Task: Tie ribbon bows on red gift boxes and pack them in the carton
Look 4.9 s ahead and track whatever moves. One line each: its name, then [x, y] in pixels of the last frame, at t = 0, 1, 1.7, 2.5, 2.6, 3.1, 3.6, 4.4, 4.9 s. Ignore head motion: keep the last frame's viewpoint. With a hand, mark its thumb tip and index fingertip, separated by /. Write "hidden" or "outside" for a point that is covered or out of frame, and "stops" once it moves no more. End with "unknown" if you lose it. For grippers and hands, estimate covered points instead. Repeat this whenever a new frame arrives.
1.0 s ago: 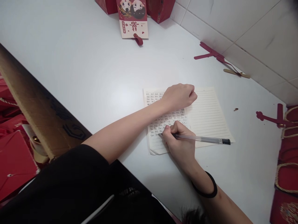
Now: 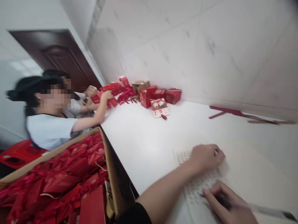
clear pen with black cap: [250, 209] [247, 206] [246, 206] [244, 209] [245, 206] [245, 207] [259, 189] [260, 196] [260, 196]
left hand: [222, 152]/[220, 156] [221, 148]/[223, 155] [221, 148]/[223, 155] [222, 148]/[222, 155] [222, 149]/[223, 155] [222, 148]/[223, 155] [221, 148]/[222, 154] [163, 133]/[166, 136] [159, 127]/[159, 123]

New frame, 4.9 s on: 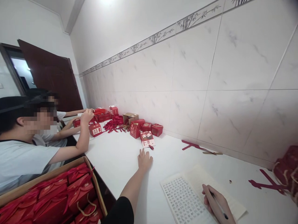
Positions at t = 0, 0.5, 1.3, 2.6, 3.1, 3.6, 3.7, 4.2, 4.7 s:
clear pen with black cap: [217, 204] [216, 203] [216, 202] hidden hidden hidden [226, 207] [176, 205] [160, 210]
gift box with cartoon couple: [147, 139] [147, 139] [148, 137] [154, 193] [156, 190] [150, 184] [154, 182] [155, 196] [153, 200]
left hand: [150, 157]/[149, 155] [151, 152]/[148, 147] [152, 152]/[153, 148] [148, 178]/[156, 170] [147, 188]/[154, 178] [154, 171]/[151, 172] [154, 168]/[151, 170] [154, 177]/[154, 179] [154, 178]/[157, 174]

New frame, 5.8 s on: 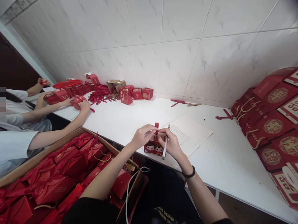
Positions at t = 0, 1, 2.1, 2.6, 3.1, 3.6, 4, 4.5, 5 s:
clear pen with black cap: [166, 142] [167, 142] [179, 134] [188, 153] [177, 161] [157, 156] [138, 162] [133, 162] [98, 182]
gift box with cartoon couple: [155, 144] [156, 146] [157, 149] [134, 135] [138, 158] [123, 162] [108, 168] [101, 170] [121, 192]
left hand: [154, 131]/[157, 131] [153, 135]/[159, 130] [153, 136]/[151, 134] [122, 128]/[122, 128] [125, 149]/[124, 148] [100, 162]/[104, 163] [81, 172]/[85, 165] [55, 201]/[64, 182] outside/[96, 223]
right hand: [159, 136]/[158, 134] [159, 135]/[159, 136] [165, 124]/[165, 125] [170, 138]/[157, 134] [157, 154]/[154, 161] [137, 155]/[134, 163] [117, 161]/[121, 177] [108, 158]/[110, 155] [78, 198]/[101, 182]

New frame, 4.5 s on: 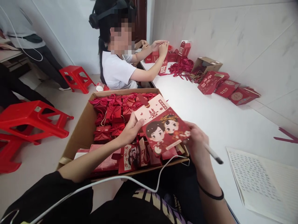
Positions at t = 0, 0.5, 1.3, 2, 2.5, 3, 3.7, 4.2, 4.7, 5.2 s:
clear pen with black cap: [209, 149] [165, 133] [247, 189] outside outside outside outside outside outside outside
gift box with cartoon couple: [163, 126] [165, 152] [166, 143] [166, 143] [166, 143] [166, 143] [166, 143] hidden hidden hidden
left hand: [144, 120]/[146, 114] [139, 155]/[143, 150] [153, 170]/[160, 140] [153, 153]/[158, 134] [156, 154]/[162, 143] [263, 165]/[261, 165] [289, 170]/[288, 174] stops
right hand: [190, 126]/[181, 123] [152, 130]/[164, 134] [228, 163]/[226, 162] [255, 207]/[243, 205] outside outside/[288, 198] [266, 182]/[275, 198] [264, 184]/[278, 202] [267, 186]/[283, 204] [268, 186]/[282, 204]

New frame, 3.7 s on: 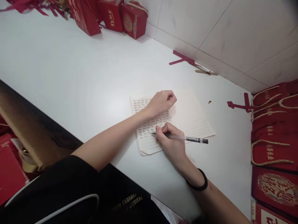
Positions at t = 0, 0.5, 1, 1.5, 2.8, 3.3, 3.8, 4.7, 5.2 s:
clear pen with black cap: [182, 138] [183, 139] [185, 139] [185, 138] [200, 129] [192, 124] [185, 119] [49, 216] [49, 194]
small red gift box with ribbon bow: [9, 8] [9, 8] [9, 8] [9, 8] [9, 8] [73, 20] [93, 34] [65, 143] [89, 135]
left hand: [173, 99]/[173, 104] [174, 97]/[174, 103] [174, 97]/[173, 103] [174, 97]/[174, 103] [109, 64]/[104, 54] [86, 33]/[63, 27] [96, 41]/[78, 28] [60, 112]/[70, 109] [92, 122]/[94, 124]
right hand: [157, 127]/[164, 138] [156, 130]/[166, 141] [158, 130]/[168, 141] [159, 129]/[168, 142] [189, 109]/[176, 117] unknown

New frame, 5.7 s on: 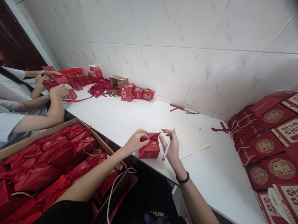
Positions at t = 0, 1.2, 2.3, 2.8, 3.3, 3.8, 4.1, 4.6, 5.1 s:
clear pen with black cap: [168, 146] [177, 171] outside outside outside outside outside [244, 209] [268, 220]
small red gift box with ribbon bow: [150, 146] [140, 169] outside outside [247, 197] [242, 195] [246, 197] [245, 197] [258, 205]
left hand: [149, 140]/[149, 141] [157, 147]/[156, 148] [216, 180]/[210, 178] [213, 178]/[207, 176] [208, 176]/[207, 177] [209, 179]/[207, 179] [210, 179]/[208, 180] [210, 179]/[208, 179] [211, 180]/[211, 182]
right hand: [158, 136]/[161, 134] [167, 155]/[172, 156] [234, 200]/[231, 196] [232, 203]/[236, 209] [229, 206]/[236, 216] [242, 221]/outside [230, 192]/[229, 188] [226, 184]/[226, 183] [234, 191]/[232, 191]

